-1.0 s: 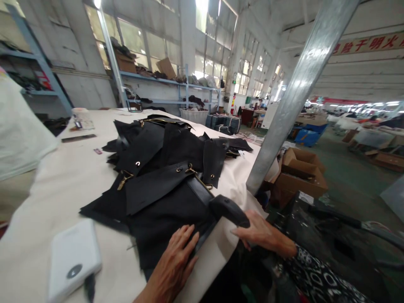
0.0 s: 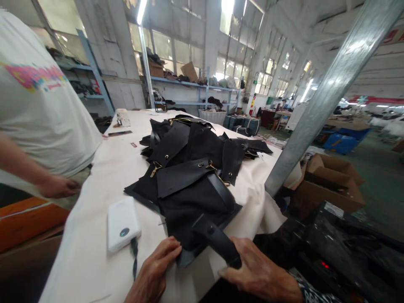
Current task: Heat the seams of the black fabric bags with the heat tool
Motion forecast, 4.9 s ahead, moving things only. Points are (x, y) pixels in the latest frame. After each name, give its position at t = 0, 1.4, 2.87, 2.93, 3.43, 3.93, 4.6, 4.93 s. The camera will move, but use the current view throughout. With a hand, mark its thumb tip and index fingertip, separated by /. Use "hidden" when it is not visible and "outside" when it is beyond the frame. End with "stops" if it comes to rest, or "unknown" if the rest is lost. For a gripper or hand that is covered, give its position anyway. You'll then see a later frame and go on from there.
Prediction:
black handheld heat tool: (217, 240) (259, 206) (242, 157) (248, 159) (246, 206) (237, 213) (189, 199) (219, 180)
black fabric bag with strap and gold zipper: (194, 206) (206, 196) (209, 194) (206, 194) (201, 210) (198, 208) (203, 197) (196, 203)
left hand: (166, 261)/(182, 250) (207, 171)/(210, 170) (203, 168)/(206, 167) (202, 164)/(206, 165) (175, 203)/(178, 190) (166, 194)/(162, 205) (166, 192)/(165, 205) (180, 216)/(186, 209)
right hand: (228, 281)/(225, 269) (266, 230)/(259, 220) (237, 173)/(240, 178) (243, 174)/(247, 180) (251, 229)/(251, 227) (240, 239)/(237, 232) (191, 223)/(196, 222) (217, 198)/(223, 202)

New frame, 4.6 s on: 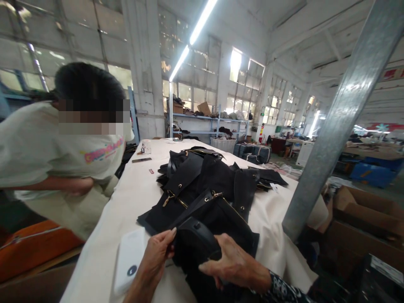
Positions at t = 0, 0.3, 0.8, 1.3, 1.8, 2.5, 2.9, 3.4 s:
black handheld heat tool: (201, 238) (231, 218) (222, 255) (207, 250) (232, 226) (245, 224) (237, 218) (251, 223)
black fabric bag with strap and gold zipper: (215, 236) (207, 243) (207, 243) (204, 239) (208, 237) (213, 234) (218, 246) (224, 247)
left hand: (179, 227)/(176, 242) (189, 257)/(196, 248) (185, 293)/(199, 274) (194, 290)/(200, 278) unknown
right hand: (202, 268)/(208, 268) (230, 240)/(236, 245) outside/(230, 287) (211, 272)/(219, 265) (231, 248)/(238, 254) (250, 252)/(251, 254) (241, 246)/(244, 249) (258, 252)/(262, 256)

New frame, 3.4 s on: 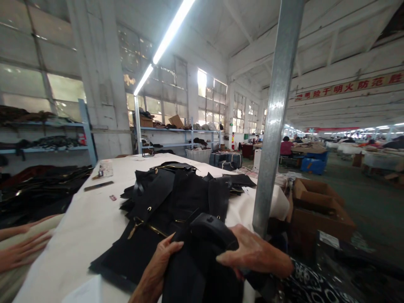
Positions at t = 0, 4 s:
black fabric bag with strap and gold zipper: (197, 265) (165, 283)

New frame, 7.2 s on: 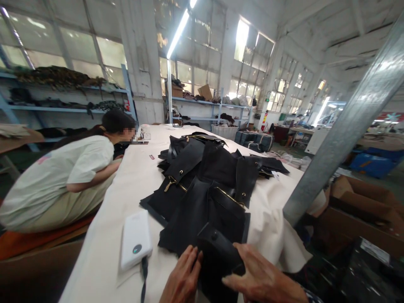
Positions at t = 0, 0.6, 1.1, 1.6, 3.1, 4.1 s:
black handheld heat tool: (221, 247) (218, 221) (235, 224) (258, 226) (320, 285) (269, 235)
black fabric bag with strap and gold zipper: (202, 223) (200, 228) (202, 224) (207, 218) (182, 230) (187, 235)
left hand: (188, 273)/(202, 254) (187, 271)/(203, 257) (184, 201)/(183, 194) (203, 194)/(201, 190) (216, 253)/(230, 242) (200, 285)/(209, 272)
right hand: (238, 284)/(225, 278) (228, 246)/(218, 243) unknown

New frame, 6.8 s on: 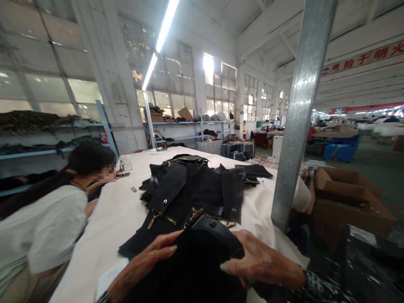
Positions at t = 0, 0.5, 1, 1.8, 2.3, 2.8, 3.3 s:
black handheld heat tool: (218, 237) (235, 227) (265, 241) (313, 282) (289, 269) (252, 255) (250, 237)
black fabric bag with strap and gold zipper: (188, 269) (189, 269) (167, 238) (200, 252) (199, 254) (197, 261) (199, 258)
left hand: (174, 246)/(183, 233) (170, 237)/(179, 222) (163, 183)/(167, 173) (222, 291)/(234, 280) (205, 272)/(217, 256) (229, 290)/(221, 268) (233, 291)/(221, 267)
right hand: (224, 268)/(222, 262) (238, 252)/(245, 256) (270, 275)/(277, 276) outside outside (265, 289)/(265, 287) (252, 260)/(261, 265)

